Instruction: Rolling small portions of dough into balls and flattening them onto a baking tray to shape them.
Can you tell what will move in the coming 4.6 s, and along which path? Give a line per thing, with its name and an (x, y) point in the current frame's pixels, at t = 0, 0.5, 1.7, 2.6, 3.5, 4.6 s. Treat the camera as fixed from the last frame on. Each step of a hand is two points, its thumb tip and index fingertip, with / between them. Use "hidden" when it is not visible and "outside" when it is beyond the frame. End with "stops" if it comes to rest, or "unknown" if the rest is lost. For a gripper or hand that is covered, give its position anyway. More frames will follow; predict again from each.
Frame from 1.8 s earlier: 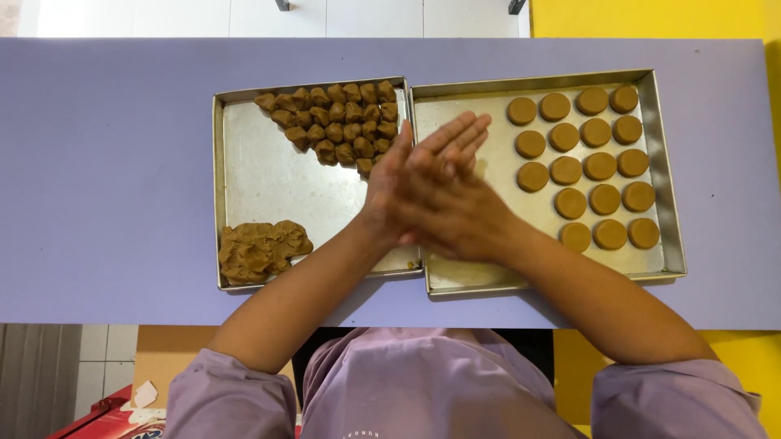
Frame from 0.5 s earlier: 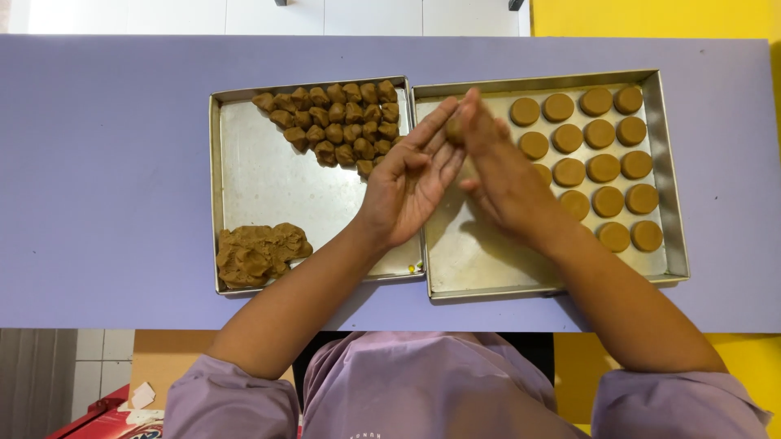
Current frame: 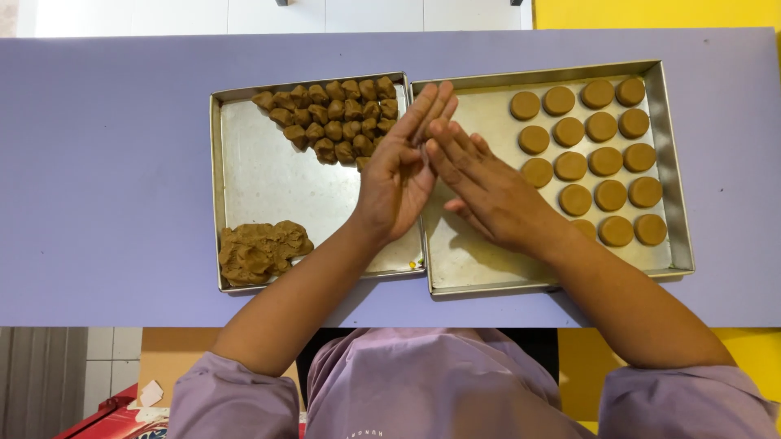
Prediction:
left hand: (420, 158)/(431, 87) (441, 173)/(459, 103) (429, 163)/(445, 85) (444, 183)/(464, 104) (448, 186)/(470, 112) (438, 173)/(453, 94)
right hand: (439, 209)/(426, 146) (450, 191)/(444, 140) (474, 167)/(472, 112) (482, 160)/(488, 103) (467, 177)/(466, 120) (485, 152)/(492, 93)

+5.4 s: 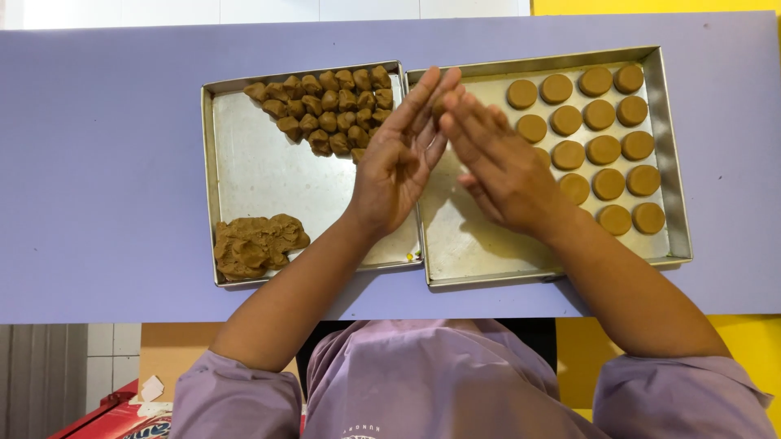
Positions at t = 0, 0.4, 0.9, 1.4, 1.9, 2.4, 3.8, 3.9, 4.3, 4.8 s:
small brown dough ball: (442, 107) (477, 116) (484, 130) (474, 126) (476, 116) (478, 106) (472, 116) stops
left hand: (422, 153)/(435, 72) (442, 173)/(471, 100) (436, 176)/(471, 104) (433, 180)/(470, 116) (428, 160)/(448, 90) (434, 165)/(458, 90) (420, 160)/(444, 73) (440, 181)/(464, 100) (426, 171)/(454, 86) (440, 181)/(471, 105)
right hand: (456, 173)/(450, 123) (482, 129)/(481, 95) (469, 148)/(479, 110) (480, 141)/(462, 106) (462, 148)/(453, 122) (486, 134)/(494, 75) (457, 167)/(453, 128) (478, 141)/(491, 87) (438, 201)/(424, 162) (486, 140)/(499, 90)

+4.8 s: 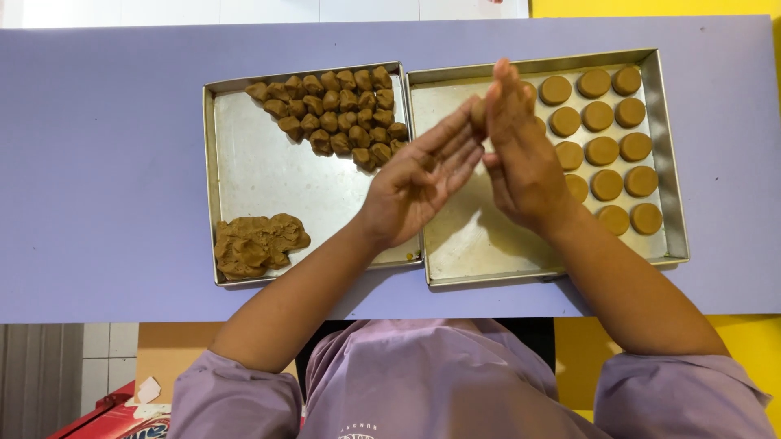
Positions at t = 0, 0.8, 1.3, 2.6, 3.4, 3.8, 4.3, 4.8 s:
small brown dough ball: (480, 115) hidden hidden (465, 105) (438, 132) (477, 104) (460, 118) (443, 132)
left hand: (442, 180)/(472, 105) (416, 160)/(446, 77) (432, 173)/(458, 90) (423, 162)/(445, 82) (418, 163)/(438, 77) (430, 167)/(452, 94) (415, 163)/(439, 77) (432, 172)/(455, 89)
right hand: (487, 141)/(501, 91) (465, 158)/(461, 122) (449, 194)/(438, 152) (479, 143)/(484, 96) (436, 190)/(424, 162) (492, 139)/(502, 83) (452, 174)/(446, 136) (441, 192)/(429, 159)

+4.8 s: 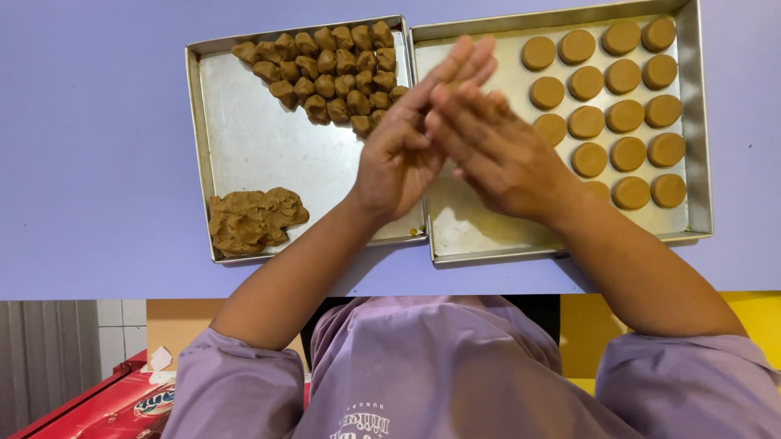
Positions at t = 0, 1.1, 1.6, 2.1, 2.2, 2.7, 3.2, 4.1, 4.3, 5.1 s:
small brown dough ball: (451, 93) (482, 65) (473, 55) (443, 86) (477, 59) (448, 89) hidden hidden (487, 63) hidden
left hand: (439, 140)/(466, 42) (433, 140)/(470, 53) (416, 125)/(448, 23) (418, 128)/(447, 23) (422, 128)/(453, 32) (421, 127)/(450, 25) (439, 144)/(477, 50) (436, 141)/(476, 44) (434, 136)/(470, 48) (422, 130)/(458, 29)
right hand: (448, 162)/(435, 124) (494, 114)/(500, 42) (490, 111)/(498, 49) (450, 159)/(435, 118) (493, 105)/(503, 47) (451, 161)/(437, 120) (457, 148)/(451, 113) (452, 171)/(440, 116) (488, 124)/(511, 37) (438, 184)/(438, 116)

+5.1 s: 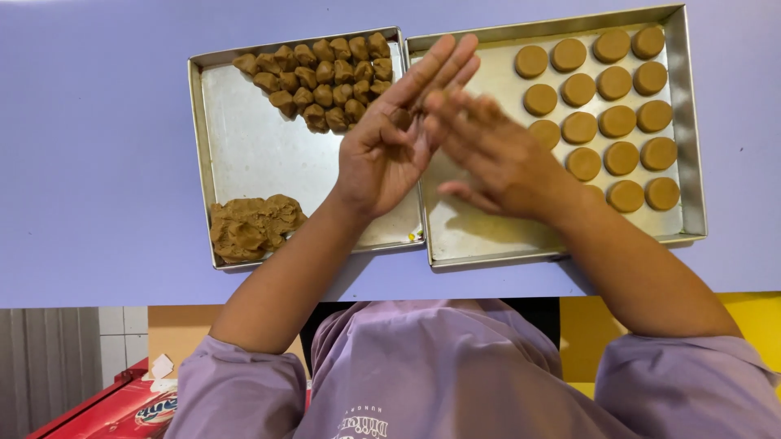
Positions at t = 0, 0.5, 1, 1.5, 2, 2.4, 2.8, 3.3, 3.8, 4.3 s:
small brown dough ball: hidden hidden (471, 76) (420, 106) (448, 106) (463, 124) (469, 124) (469, 127) (470, 119) (472, 116)
left hand: (416, 139)/(449, 41) (430, 152)/(470, 72) (418, 138)/(452, 52) (414, 135)/(435, 36) (433, 155)/(472, 79) (445, 145)/(487, 97) (455, 126)/(478, 103) (460, 124)/(482, 127) (457, 119)/(468, 101) (449, 116)/(460, 103)
right hand: (433, 190)/(431, 125) (442, 182)/(447, 110) (476, 128)/(490, 46) (436, 190)/(431, 117) (453, 144)/(461, 86) (456, 143)/(483, 88) (463, 144)/(467, 85) (454, 154)/(459, 97) (464, 135)/(464, 99) (467, 133)/(475, 92)

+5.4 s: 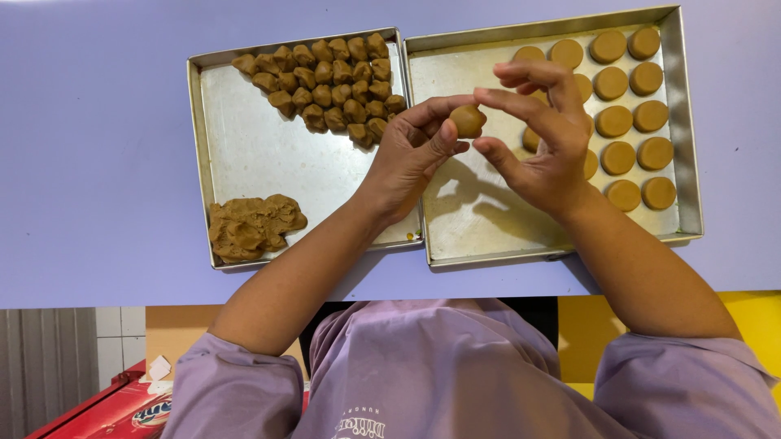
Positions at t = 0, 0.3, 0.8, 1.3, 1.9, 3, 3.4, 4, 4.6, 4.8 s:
small brown dough ball: (465, 121) (461, 120) (459, 120) (461, 122) (460, 121) (462, 120) (461, 122) (535, 25) (493, 61) (494, 62)
left hand: (454, 127)/(474, 104) (460, 129)/(463, 104) (464, 133)/(458, 106) (466, 135)/(460, 109) (466, 132)/(458, 109) (445, 107)/(475, 102) (440, 104)/(479, 106) (450, 110)/(482, 112) (462, 123)/(488, 131) (464, 129)/(488, 136)
right hand: (476, 140)/(481, 93) (489, 122)/(491, 117) (481, 120)/(484, 117) (488, 117)/(490, 121) (500, 117)/(501, 120) unknown

